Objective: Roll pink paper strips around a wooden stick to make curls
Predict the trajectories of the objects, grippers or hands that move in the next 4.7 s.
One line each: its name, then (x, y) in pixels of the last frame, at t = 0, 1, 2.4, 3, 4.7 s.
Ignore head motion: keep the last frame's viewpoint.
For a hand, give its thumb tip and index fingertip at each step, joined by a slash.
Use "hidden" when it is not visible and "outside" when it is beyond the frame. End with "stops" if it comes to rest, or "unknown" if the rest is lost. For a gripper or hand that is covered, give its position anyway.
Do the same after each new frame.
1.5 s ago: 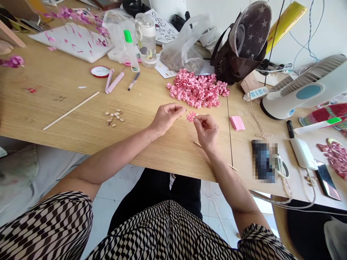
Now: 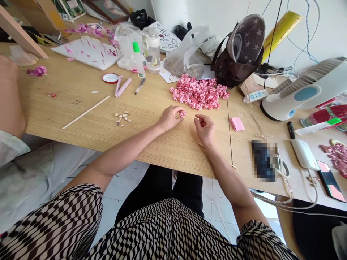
small pink paper flower: (182, 114) (180, 102) hidden hidden hidden
left hand: (182, 118)/(185, 112) (184, 107)/(183, 105) (182, 104)/(181, 105) (183, 104)/(181, 105) (191, 123)/(188, 128)
right hand: (196, 118)/(194, 116) (199, 118)/(196, 115) (199, 118)/(195, 116) (198, 117)/(195, 116) (229, 125)/(232, 127)

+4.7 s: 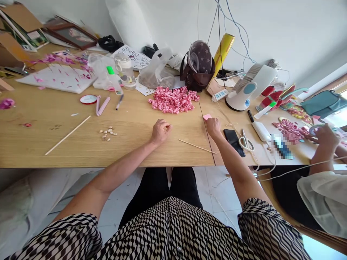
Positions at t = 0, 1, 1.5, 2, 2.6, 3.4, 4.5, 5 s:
pink paper sheet: (207, 117) (164, 121) (169, 125) (164, 118) (149, 105) stops
white-handled scissors: (245, 141) (245, 141) (243, 140) (245, 123) (172, 121) (170, 124) stops
left hand: (171, 125)/(170, 129) (172, 122)/(169, 122) (174, 127)/(171, 126) (169, 120)/(166, 118) (153, 105)/(153, 107) (154, 105)/(152, 105) stops
right hand: (204, 121)/(207, 122) (187, 128)/(186, 127) (247, 142)/(250, 143) (241, 125)/(245, 125) (172, 123)/(169, 121) (169, 129)/(169, 126) stops

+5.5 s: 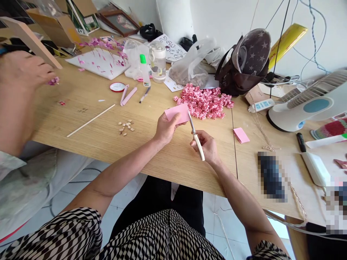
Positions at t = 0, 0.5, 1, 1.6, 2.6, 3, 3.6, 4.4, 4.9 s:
pink paper sheet: (178, 113) (179, 114) (180, 115) (181, 117) (181, 118) (181, 118) (176, 113) (171, 111) (180, 116)
white-handled scissors: (195, 136) (196, 135) (196, 135) (196, 135) (196, 134) (196, 135) (193, 138) (194, 136) (142, 163)
left hand: (183, 113)/(179, 110) (184, 114)/(180, 112) (186, 115)/(182, 113) (187, 116)/(183, 114) (186, 115)/(183, 116) (185, 115)/(183, 116) (180, 110)/(179, 110) (176, 107)/(175, 108) (183, 114)/(181, 117)
right hand: (189, 142)/(191, 135) (190, 141)/(192, 135) (190, 141)/(193, 134) (190, 140)/(192, 133) (190, 141)/(193, 134) (189, 140)/(192, 134) (187, 144)/(189, 136) (188, 140)/(193, 135) (148, 166)/(143, 160)

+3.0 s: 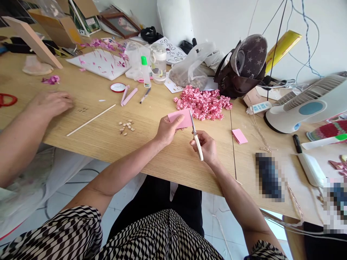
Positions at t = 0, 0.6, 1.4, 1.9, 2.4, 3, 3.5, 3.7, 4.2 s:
pink paper sheet: (181, 118) (176, 114) (171, 112) (179, 117) (176, 117) (175, 113) (177, 116) stops
white-handled scissors: (195, 135) (192, 138) (194, 136) (142, 162) (187, 144) (192, 136) stops
left hand: (185, 116)/(183, 116) (180, 111)/(179, 110) (176, 107)/(175, 109) (183, 115)/(181, 118) (180, 112)/(179, 112) (178, 109)/(177, 109) (181, 112)/(179, 113) stops
right hand: (189, 141)/(192, 134) (187, 144)/(188, 136) (188, 140)/(192, 135) (148, 165)/(144, 159) (177, 148)/(182, 138) (188, 140)/(187, 137) (186, 141)/(188, 137) stops

